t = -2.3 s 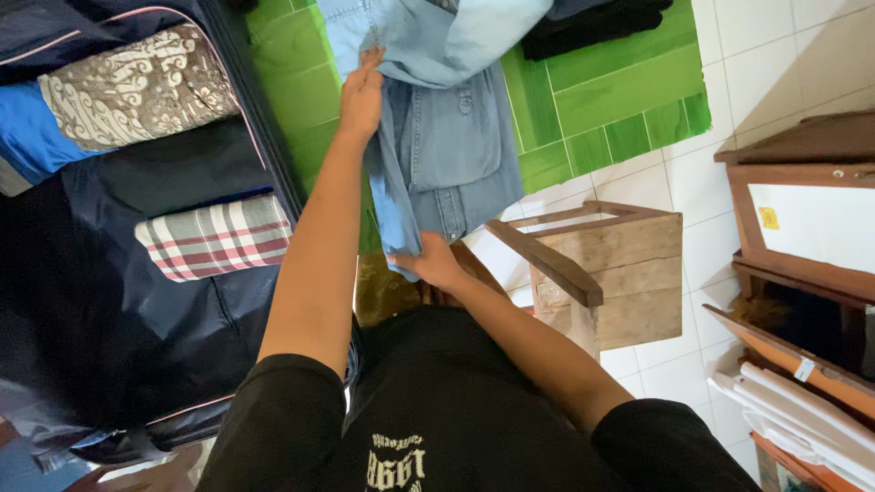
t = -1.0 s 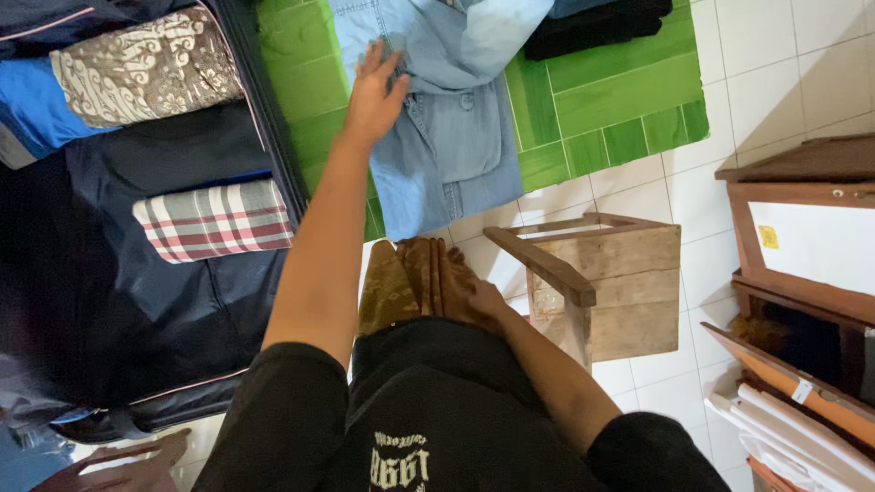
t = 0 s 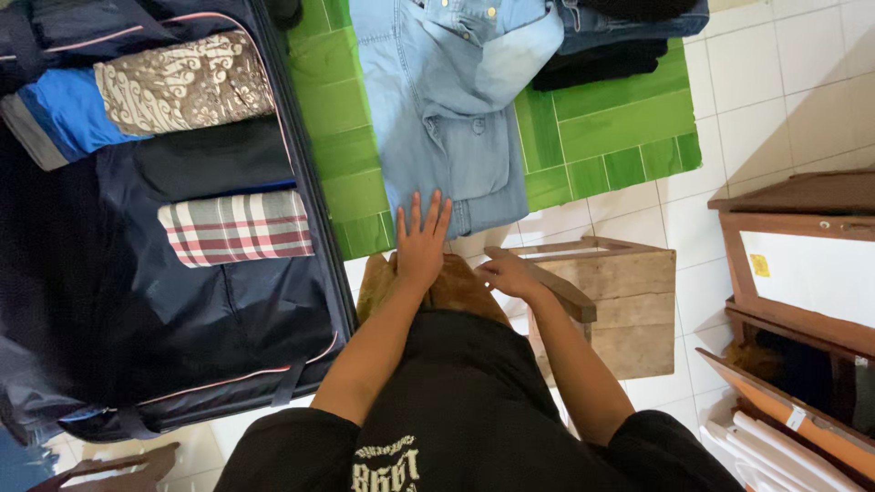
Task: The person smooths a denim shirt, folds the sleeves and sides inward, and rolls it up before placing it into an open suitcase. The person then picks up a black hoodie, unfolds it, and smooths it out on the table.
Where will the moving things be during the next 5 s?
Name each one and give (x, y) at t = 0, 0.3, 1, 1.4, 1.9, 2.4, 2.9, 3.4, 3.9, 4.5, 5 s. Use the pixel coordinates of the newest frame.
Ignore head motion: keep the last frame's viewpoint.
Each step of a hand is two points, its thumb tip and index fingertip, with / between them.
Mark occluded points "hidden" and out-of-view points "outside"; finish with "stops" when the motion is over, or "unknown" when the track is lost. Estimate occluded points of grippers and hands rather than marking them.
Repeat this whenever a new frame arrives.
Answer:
light blue denim shirt: (444, 102) (441, 99) (435, 82) (436, 81) (435, 72) (453, 90) (443, 122) (445, 128) (444, 119) (445, 116) (443, 103)
left hand: (434, 232)/(446, 197) (454, 247)/(453, 227) (454, 228)/(429, 184) (454, 243)/(432, 183) (450, 238)/(429, 178) (420, 163)/(426, 150) (429, 128)/(424, 93) (434, 131)/(428, 96) (430, 134)/(424, 98) (429, 126)/(424, 93) (445, 124)/(434, 91)
right hand: (476, 271)/(480, 272) (457, 208)/(465, 217) (362, 149)/(378, 94) (348, 68)/(365, 13) (342, 47)/outside (481, 238)/(480, 236) (433, 262)/(439, 250) (463, 263)/(479, 266) (440, 205)/(411, 188) (434, 185)/(408, 185) (485, 243)/(487, 261)

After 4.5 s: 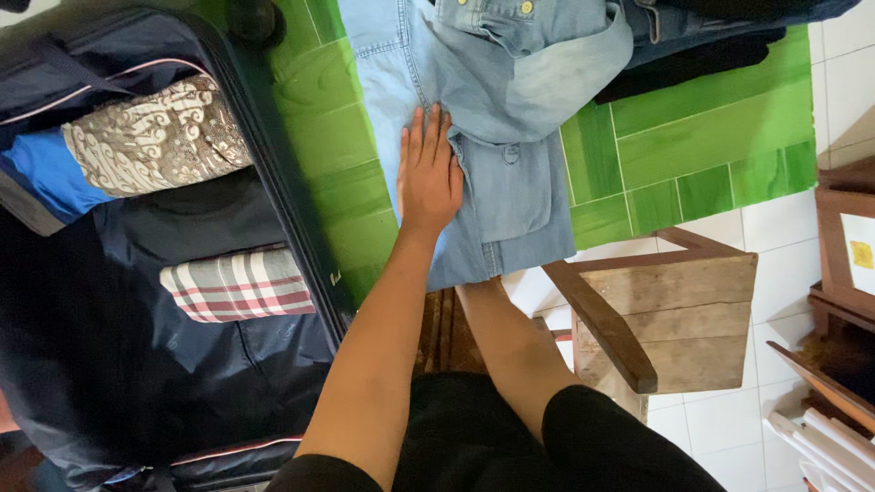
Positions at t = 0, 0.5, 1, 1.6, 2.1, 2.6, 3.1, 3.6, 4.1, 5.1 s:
light blue denim shirt: (472, 130) (470, 134) (453, 119) (458, 133) (478, 121) (478, 103) (494, 137) (474, 132) (482, 155) (470, 169)
left hand: (452, 158)/(445, 116) (473, 160)/(457, 120) (474, 162)/(449, 115) (483, 164)/(459, 111) (451, 164)/(447, 146) (464, 162)/(453, 152) (467, 55)/(493, 18) (490, 98)/(489, 79) (478, 135)/(480, 114) outside/(413, 13)
right hand: (459, 204)/(429, 204) (521, 280)/(523, 295) (552, 132)/(575, 89) (765, 75)/outside outside outside outside (865, 255)/outside outside (512, 437)/(501, 442)

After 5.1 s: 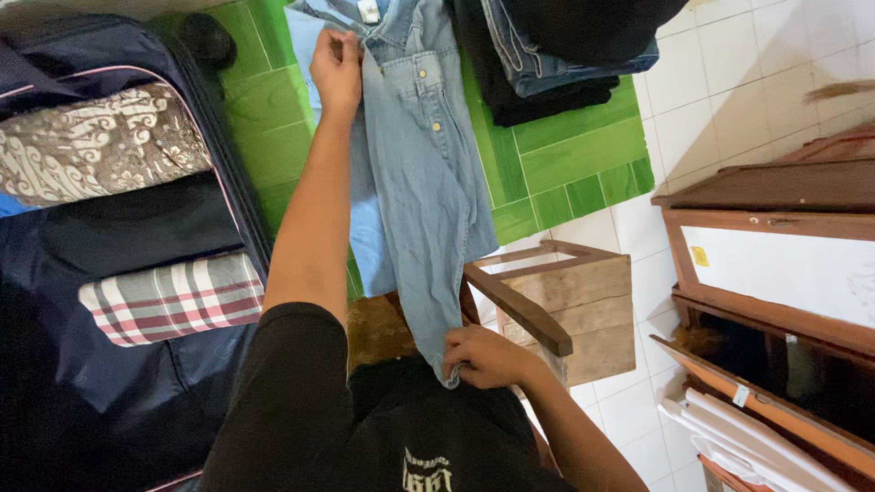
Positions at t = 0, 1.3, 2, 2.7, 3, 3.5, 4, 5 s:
light blue denim shirt: (403, 150) (396, 132) (389, 122) (390, 114) stops
left hand: (352, 32)/(349, 43) (408, 114)/(391, 75) (373, 145)/(399, 148) (383, 172)/(376, 201) (375, 180)/(365, 186) (413, 148)/(397, 109) (393, 78)/(374, 40) (368, 60)/(330, 10)
right hand: (461, 375)/(452, 380) (449, 339)/(431, 331) (405, 31)/(392, 8) (359, 100)/(369, 42) (360, 97)/(369, 39) (410, 154)/(413, 115) (402, 96)/(416, 45) (377, 69)/outside

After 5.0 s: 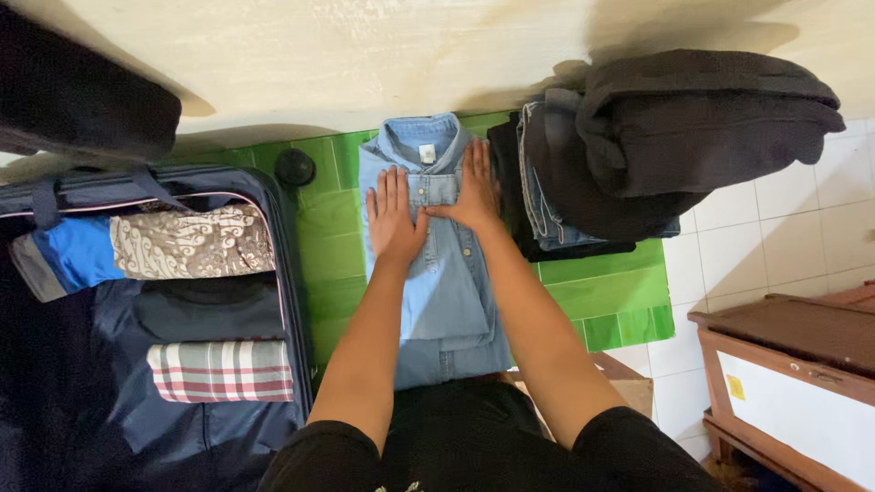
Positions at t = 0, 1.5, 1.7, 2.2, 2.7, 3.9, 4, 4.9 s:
light blue denim shirt: (435, 250) (437, 254) (438, 252) (438, 250) (438, 258) (430, 265) (427, 261) (429, 271)
left hand: (421, 210)/(398, 170) (418, 182)/(413, 151) (422, 181)/(420, 167) (421, 181)/(418, 167) (424, 184)/(407, 145) (420, 363)/(394, 328) (416, 364)/(392, 329) (400, 373)/(387, 360)
right hand: (428, 213)/(472, 144) (434, 220)/(450, 148) (434, 214)/(446, 150) (435, 219)/(447, 140) (438, 219)/(470, 134) (454, 342)/(480, 309) (455, 348)/(483, 314) (491, 387)/(508, 377)

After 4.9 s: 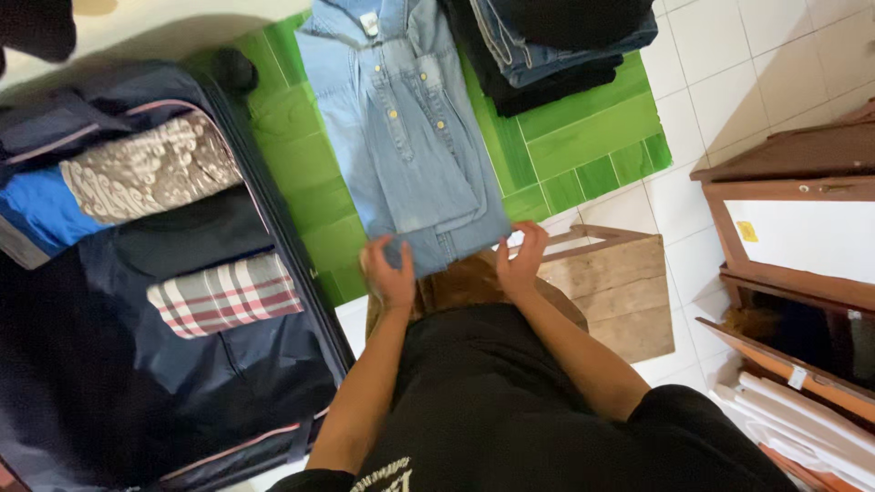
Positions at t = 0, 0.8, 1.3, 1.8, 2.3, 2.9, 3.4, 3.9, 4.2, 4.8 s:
light blue denim shirt: (407, 134) (410, 151) (413, 156) (418, 170) (417, 168) (414, 137) (409, 131) (411, 124) (409, 128) (414, 139)
left hand: (407, 244)/(391, 236) (443, 290)/(432, 286) (439, 295)/(412, 297) (423, 316)/(396, 294) (430, 335)/(420, 298) (382, 226)/(388, 234) (373, 203)/(375, 210) (385, 221)/(370, 220) (388, 236)/(394, 244) (439, 292)/(429, 248)
right hand: (500, 239)/(514, 222) (482, 263)/(484, 249) (479, 289)/(489, 267) (497, 287)/(512, 268) (513, 292)/(501, 277) (498, 192)/(494, 190) (490, 170)/(487, 164) (493, 170)/(493, 167) (495, 188)/(501, 204) (490, 229)/(494, 195)

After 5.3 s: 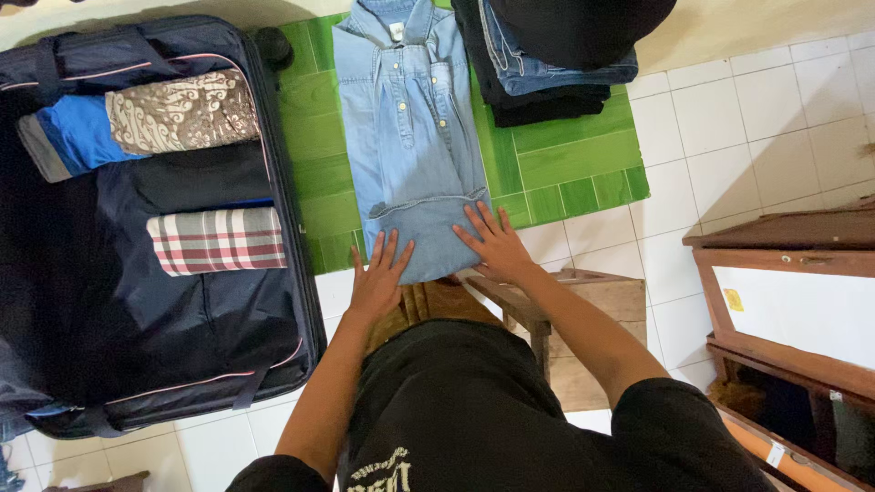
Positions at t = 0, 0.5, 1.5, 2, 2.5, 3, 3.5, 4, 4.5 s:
light blue denim shirt: (414, 144) (414, 145) (416, 143) (416, 143) (417, 142) (421, 142) (417, 124) stops
left hand: (396, 283)/(412, 242) (389, 293)/(406, 248) (368, 219)/(372, 222) (380, 220)/(371, 216) (407, 284)/(407, 252) (398, 279)/(408, 251) (386, 200)/(376, 203) (391, 229)/(376, 227) (388, 229)/(385, 214)
right hand: (477, 265)/(455, 228) (493, 261)/(464, 231) (476, 211)/(482, 206) (476, 211)/(484, 198) (491, 264)/(482, 242) (502, 240)/(481, 229) (490, 240)/(490, 191) (483, 205)/(491, 193) (491, 201)/(482, 191)

